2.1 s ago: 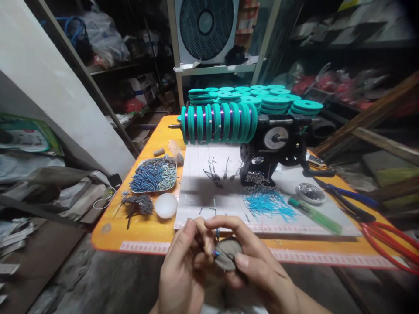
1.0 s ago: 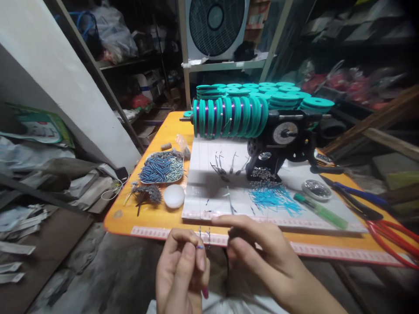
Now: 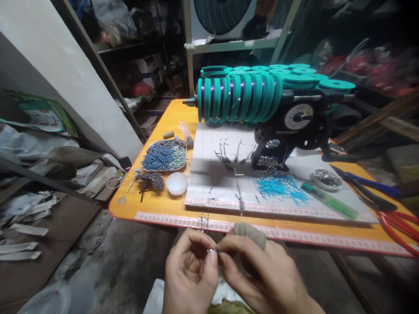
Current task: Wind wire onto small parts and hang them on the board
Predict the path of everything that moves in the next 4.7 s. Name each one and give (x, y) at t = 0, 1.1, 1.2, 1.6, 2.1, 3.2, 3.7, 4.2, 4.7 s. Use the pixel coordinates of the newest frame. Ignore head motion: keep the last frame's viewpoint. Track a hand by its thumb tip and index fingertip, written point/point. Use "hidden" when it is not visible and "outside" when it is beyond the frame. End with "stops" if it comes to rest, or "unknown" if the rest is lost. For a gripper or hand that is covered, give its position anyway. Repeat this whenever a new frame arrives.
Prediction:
red-handled scissors: (399, 230) (399, 230) (399, 230) (399, 230) (399, 230) (399, 230) outside outside (260, 307)
fishing line rig with blue stem and gray weight: (241, 202) (235, 204) (224, 204) (233, 204) (225, 206) (236, 203) (226, 201) (217, 200) (210, 201)
left hand: (224, 246)/(212, 252) (217, 249)/(212, 255) (216, 249)/(213, 257) (214, 253)/(214, 258) (213, 255)/(215, 261) (220, 251)/(216, 257) unknown
right hand: (230, 255)/(220, 250) (232, 257)/(220, 254) (232, 259)/(222, 256) (233, 259)/(221, 249) (234, 263)/(224, 262) (232, 260)/(223, 254) (411, 234)/(417, 215) (332, 302)/(325, 259) (266, 309)/(249, 278)

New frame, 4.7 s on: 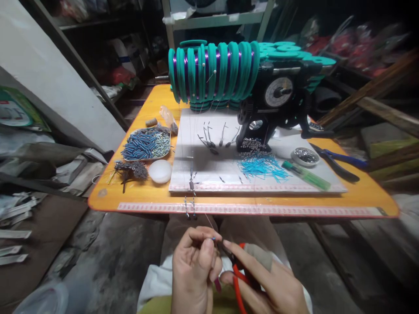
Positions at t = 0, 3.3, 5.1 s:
red-handled scissors: (238, 275) (373, 201) (373, 201)
pink-handled needle tool: (217, 284) hidden (129, 191)
fishing line rig with blue stem and gray weight: (192, 184) (217, 193) (197, 192)
left hand: (211, 236)/(210, 243) (187, 251)/(192, 253) (194, 194)/(205, 215)
right hand: (243, 276)/(229, 251) (213, 255)/(203, 243) (203, 291)/(193, 273)

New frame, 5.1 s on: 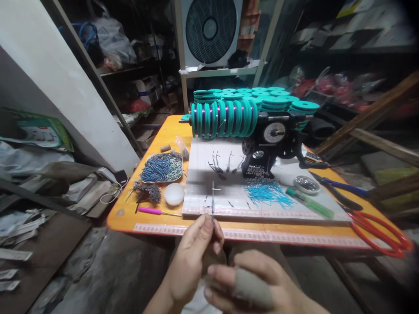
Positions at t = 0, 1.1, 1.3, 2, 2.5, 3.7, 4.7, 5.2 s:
fishing line rig with blue stem and gray weight: (213, 215) (216, 288) (215, 285) (214, 202) (215, 201) (218, 287) (212, 258) (222, 185)
left hand: (210, 218)/(220, 238) (209, 263)/(224, 296) (210, 263)/(224, 295) (212, 195)/(224, 202) (213, 195)/(223, 214) (210, 263)/(232, 293) (213, 260)/(226, 270) (226, 183)/(236, 197)
right hand: (224, 313)/(214, 293) (220, 186)/(218, 205) (220, 186)/(216, 205) (215, 187)/(206, 188) (215, 156)/(217, 179) (218, 156)/(225, 177) (218, 157)/(220, 177) (219, 162)/(205, 172)

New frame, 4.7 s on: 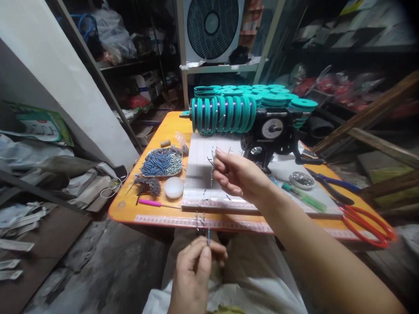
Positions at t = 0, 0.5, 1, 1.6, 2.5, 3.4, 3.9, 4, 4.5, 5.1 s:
fishing line rig with blue stem and gray weight: (209, 244) (220, 177) (224, 219) (219, 239) (220, 177) (220, 234) (216, 237) (216, 237) (210, 232) (208, 228)
left hand: (210, 247)/(222, 257) (223, 175)/(232, 188) (223, 208)/(235, 226) (221, 223)/(229, 236) (222, 174)/(229, 190) (218, 213)/(239, 226) (210, 215)/(232, 216) (212, 220)/(232, 222) (213, 224)/(225, 242) (210, 223)/(218, 245)
right hand: (217, 150)/(218, 170) (217, 154)/(203, 165) (219, 152)/(221, 170) (218, 152)/(220, 170) (220, 152)/(210, 169) (218, 150)/(219, 166) (218, 150)/(214, 167) (219, 150)/(207, 166) (213, 211)/(210, 217) (214, 227)/(203, 227)

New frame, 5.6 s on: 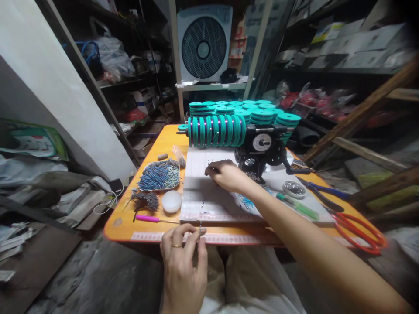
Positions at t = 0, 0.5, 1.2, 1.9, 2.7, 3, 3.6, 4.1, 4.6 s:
fishing line rig with blue stem and gray weight: (200, 232) (201, 235) (202, 241) stops
fishing line rig with blue stem and gray weight: (211, 171) (219, 204) (219, 243) (218, 240) (220, 223) (222, 222) (219, 221) (222, 280) (223, 291)
left hand: (201, 241)/(205, 232) (222, 214)/(220, 200) (220, 263)/(235, 302) (214, 304)/outside (221, 240)/(222, 217) (221, 216)/(228, 233) (218, 226)/(232, 247) (220, 256)/(235, 282) (218, 280)/(236, 312)
right hand: (207, 172)/(208, 176) (216, 193)/(213, 206) (214, 201)/(217, 226) (216, 203)/(217, 226) (214, 206)/(204, 208) (215, 207)/(210, 211) (219, 178)/(228, 200) stops

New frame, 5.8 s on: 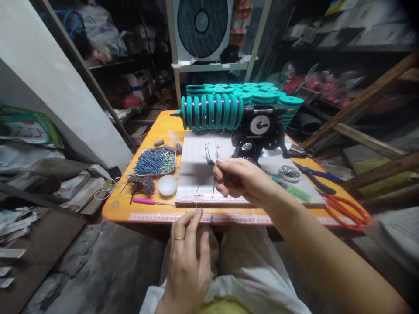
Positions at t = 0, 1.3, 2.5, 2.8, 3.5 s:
fishing line rig with blue stem and gray weight: (213, 188) (214, 242) (219, 212) (220, 233) (217, 228)
left hand: (201, 233)/(201, 209) (216, 226)/(227, 237) (217, 201)/(229, 218) (219, 216)/(230, 234) (214, 220)/(214, 228)

